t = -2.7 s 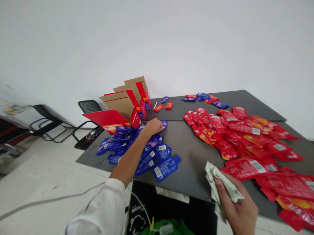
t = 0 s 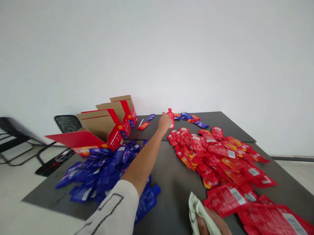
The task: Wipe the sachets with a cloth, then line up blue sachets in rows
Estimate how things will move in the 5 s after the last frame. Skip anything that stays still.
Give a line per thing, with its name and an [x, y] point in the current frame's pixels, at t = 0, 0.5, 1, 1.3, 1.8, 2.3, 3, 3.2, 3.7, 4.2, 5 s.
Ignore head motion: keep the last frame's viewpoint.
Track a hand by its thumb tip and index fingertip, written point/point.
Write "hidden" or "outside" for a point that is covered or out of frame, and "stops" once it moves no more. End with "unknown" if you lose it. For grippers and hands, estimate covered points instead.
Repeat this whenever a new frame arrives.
white cloth: hidden [213, 222] [211, 220] [210, 220] [176, 222] [178, 182] [179, 185] [179, 178] [174, 204] [195, 199] outside
red sachet: [170, 119] [179, 200] [177, 209] [175, 209] [175, 203] [173, 210] [174, 211] [174, 209] [172, 215] [172, 208] [177, 197]
left hand: [169, 116]/[167, 116] [175, 182]/[174, 190] [173, 194]/[173, 190] [180, 232]/[178, 206] outside outside outside outside outside [173, 222]/[176, 220] [185, 192]/[184, 188]

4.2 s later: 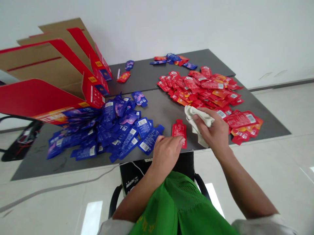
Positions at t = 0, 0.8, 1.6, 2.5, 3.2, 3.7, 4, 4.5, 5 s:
white cloth: [198, 122] [209, 147] [187, 136] [184, 124] [212, 145] [211, 145] [213, 146] [215, 147] [214, 149]
red sachet: [179, 134] [183, 127] [190, 126] [185, 133] [188, 127] [189, 123] [190, 124] [218, 116] [218, 116]
left hand: [183, 140]/[183, 139] [187, 121]/[186, 120] [185, 155]/[187, 148] [183, 154]/[187, 149] [194, 139]/[185, 129] [183, 129]/[179, 134] [184, 120]/[181, 129] [212, 112]/[210, 117] [210, 117]/[209, 113]
right hand: [195, 118]/[197, 111] [209, 142]/[208, 137] [188, 137]/[186, 128] [185, 127]/[183, 120] [210, 141]/[211, 135] [210, 141]/[210, 136] [212, 142]/[211, 136] [214, 143]/[211, 138] [213, 144]/[212, 138]

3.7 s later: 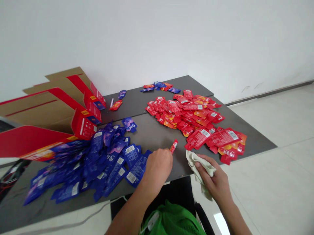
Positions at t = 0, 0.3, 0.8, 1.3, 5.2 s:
red sachet: [174, 147] [173, 149] [199, 137] [201, 136] [198, 137]
red sachet: [116, 105] [116, 105] [116, 105] [116, 105] [189, 131]
left hand: [169, 153]/[167, 158] [168, 144]/[166, 154] [194, 133]/[194, 138] [195, 137]/[194, 133] [188, 116]/[183, 121]
right hand: [197, 164]/[197, 157] [198, 165]/[198, 158] [200, 166]/[198, 160] [200, 168]/[199, 160] [202, 168]/[202, 160]

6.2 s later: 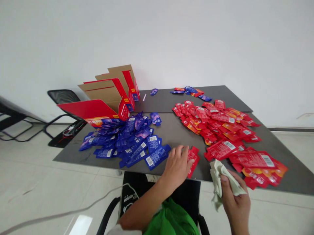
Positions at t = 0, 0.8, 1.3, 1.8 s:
white cloth: [224, 181] [184, 167] [191, 153] [195, 143]
red sachet: [192, 161] [190, 157] [185, 165] [187, 162]
left hand: [193, 161]/[190, 148] [185, 185]/[189, 181] [184, 183]/[188, 182] [183, 182]/[187, 184]
right hand: [221, 176]/[224, 172] [188, 169]/[183, 161] [191, 157]/[188, 147] [195, 147]/[194, 138]

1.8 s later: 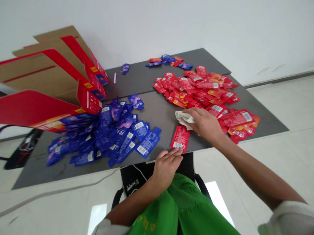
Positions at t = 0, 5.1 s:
red sachet: [181, 138] [205, 115]
left hand: [180, 158]/[183, 158] [161, 60]/[158, 59]

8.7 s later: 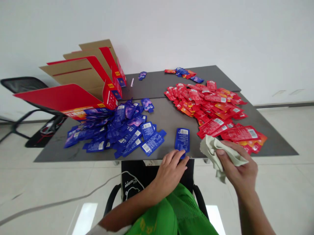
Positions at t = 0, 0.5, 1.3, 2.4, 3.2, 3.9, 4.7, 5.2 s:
white cloth: [219, 155] [179, 139] [178, 130] [205, 144] [207, 159] [221, 159] [179, 139] [181, 125]
blue sachet: [183, 141] [182, 144] [183, 143] [183, 141] [184, 126] [186, 128] [181, 131] [180, 137]
left hand: [185, 167]/[188, 158] [183, 166]/[185, 164] [183, 164]/[185, 165] [184, 140]/[180, 130] [188, 129]/[191, 124] [200, 145]/[200, 134] [187, 158]/[184, 147] [184, 160]/[184, 150]
right hand: [216, 151]/[219, 143] [182, 139]/[175, 135] [183, 130]/[177, 125] [202, 143]/[205, 136] [206, 155]/[207, 149] [219, 154]/[221, 149] [181, 139]/[176, 133] [183, 128]/[178, 120]

